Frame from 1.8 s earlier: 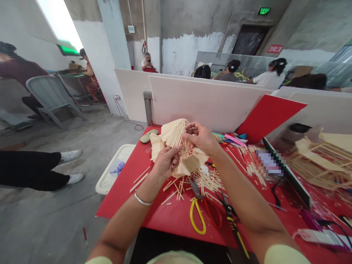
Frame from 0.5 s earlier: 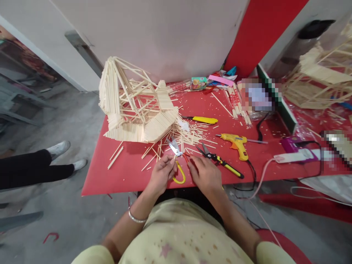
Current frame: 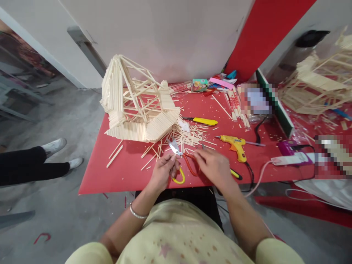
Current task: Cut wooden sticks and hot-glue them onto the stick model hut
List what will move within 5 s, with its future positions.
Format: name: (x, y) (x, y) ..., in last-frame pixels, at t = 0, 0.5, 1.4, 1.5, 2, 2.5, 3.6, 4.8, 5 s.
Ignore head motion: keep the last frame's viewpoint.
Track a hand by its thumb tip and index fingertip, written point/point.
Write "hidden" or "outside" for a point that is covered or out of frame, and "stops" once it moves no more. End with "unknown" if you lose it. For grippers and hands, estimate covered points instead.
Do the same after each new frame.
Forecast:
short wooden stick: (174, 156) (166, 155) (166, 155) (166, 155) (165, 160) (164, 165) (114, 114) (112, 98) (112, 98)
yellow utility knife: (203, 121) (198, 118) (189, 159) (189, 159) (192, 162) (210, 126) (192, 122) stops
left hand: (177, 155)/(180, 158) (168, 155)/(173, 155) (168, 153)/(171, 157) (168, 154)/(171, 157) (171, 159)/(172, 166) (159, 165)/(165, 166) (114, 126)/(121, 131) (105, 98)/(116, 104) (107, 100)/(118, 105)
right hand: (198, 152)/(195, 150) (202, 120)/(201, 117) (190, 165)/(187, 152) (189, 166)/(186, 153) (192, 169)/(188, 155) (214, 132)/(215, 120) (108, 97)/(114, 91) (101, 80)/(114, 50) (101, 80)/(114, 51)

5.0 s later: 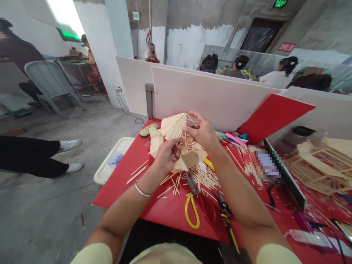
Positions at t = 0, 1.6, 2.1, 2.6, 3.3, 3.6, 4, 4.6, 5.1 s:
short wooden stick: (180, 136) (183, 143) (179, 142) (179, 139) (181, 149) (193, 179) (209, 204) (192, 215) (184, 207)
yellow hot glue gun: hidden hidden (244, 166) (214, 128) (238, 147) (243, 185) (251, 201) (256, 216) (256, 216)
scissors with yellow and red handles: (197, 201) (197, 201) (197, 201) (197, 201) (197, 201) (197, 201) (197, 201) (196, 203) (204, 217)
left hand: (182, 138)/(182, 141) (187, 140)/(182, 142) (183, 139)/(180, 142) (180, 140)/(178, 144) (183, 153)/(179, 156) (193, 179)/(192, 179) (206, 205)/(204, 203) (196, 219)/(192, 209) (187, 212)/(185, 204)
right hand: (182, 127)/(189, 112) (244, 190)/(243, 185) (242, 179)/(243, 179) (205, 141)/(219, 132) (227, 157)/(239, 154) (236, 190)/(245, 194) (245, 203)/(250, 196) (198, 213)/(204, 196) (198, 226)/(206, 204)

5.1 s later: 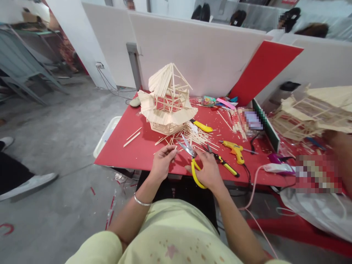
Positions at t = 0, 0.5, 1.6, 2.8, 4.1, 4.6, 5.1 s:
short wooden stick: (175, 149) (180, 151) (173, 149) (168, 150) (182, 142) (184, 133) (169, 98)
yellow hot glue gun: (235, 150) (235, 150) (235, 150) (235, 150) (235, 150) (239, 145) (242, 102)
scissors with yellow and red handles: (194, 159) (195, 152) (190, 162) (187, 168) (192, 150) stops
left hand: (178, 151)/(176, 148) (181, 153)/(179, 150) (174, 150)/(173, 148) (172, 155)/(173, 158) (181, 145)/(182, 145) (179, 135)/(182, 136) (171, 105)/(169, 111)
right hand: (188, 164)/(195, 149) (184, 155)/(188, 144) (182, 167)/(187, 154) (183, 173)/(184, 159) (207, 147)/(209, 141) (240, 152)/(243, 152) (239, 119)/(237, 121)

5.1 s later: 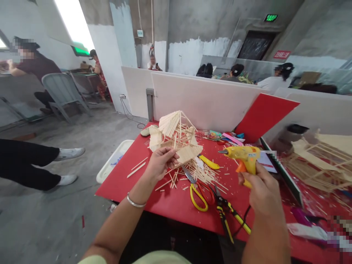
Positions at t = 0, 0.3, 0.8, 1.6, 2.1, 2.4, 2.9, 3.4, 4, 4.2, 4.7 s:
short wooden stick: (175, 142) (174, 133) (175, 127) (174, 129) (175, 131) (172, 134) stops
yellow hot glue gun: (244, 155) (220, 125) (204, 113) (200, 113) (203, 110) (197, 114) (193, 118) (197, 110) stops
left hand: (177, 150)/(174, 152) (174, 138)/(173, 142) (176, 131)/(176, 135) (174, 129)/(174, 133) (174, 132)/(174, 136) (171, 138)/(170, 142) (168, 141)/(168, 145) stops
right hand: (243, 171)/(241, 172) (211, 142)/(221, 143) (203, 130)/(205, 128) (203, 123)/(207, 128) (199, 122)/(213, 119) (198, 125)/(209, 120) (198, 129)/(206, 123) (199, 120)/(209, 115) stops

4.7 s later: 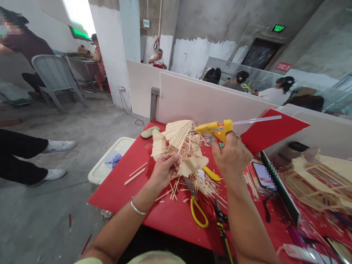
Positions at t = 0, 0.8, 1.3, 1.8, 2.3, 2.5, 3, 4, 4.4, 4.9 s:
short wooden stick: (180, 148) (183, 146) (187, 145) (186, 145) (183, 146) (183, 146) (183, 146) (185, 144) (186, 141) (187, 140)
yellow hot glue gun: (217, 130) (219, 133) (219, 135) (220, 136) (212, 139) (211, 139) (212, 140) (243, 203) (258, 206) (258, 206)
left hand: (179, 155)/(177, 158) (182, 153)/(180, 156) (186, 152)/(184, 155) (187, 152)/(183, 154) (183, 150)/(181, 153) (182, 149)/(181, 153) (184, 149)/(181, 153) (186, 146)/(184, 150) (187, 144)/(184, 149) (187, 144)/(183, 148)
right hand: (217, 139)/(224, 134) (216, 142)/(224, 137) (218, 145)/(225, 140) (218, 144)/(226, 140) (213, 148)/(219, 141) (212, 148)/(217, 142) (214, 149)/(219, 143) (239, 198)/(241, 196) (200, 143)/(205, 145) (190, 134)/(195, 135)

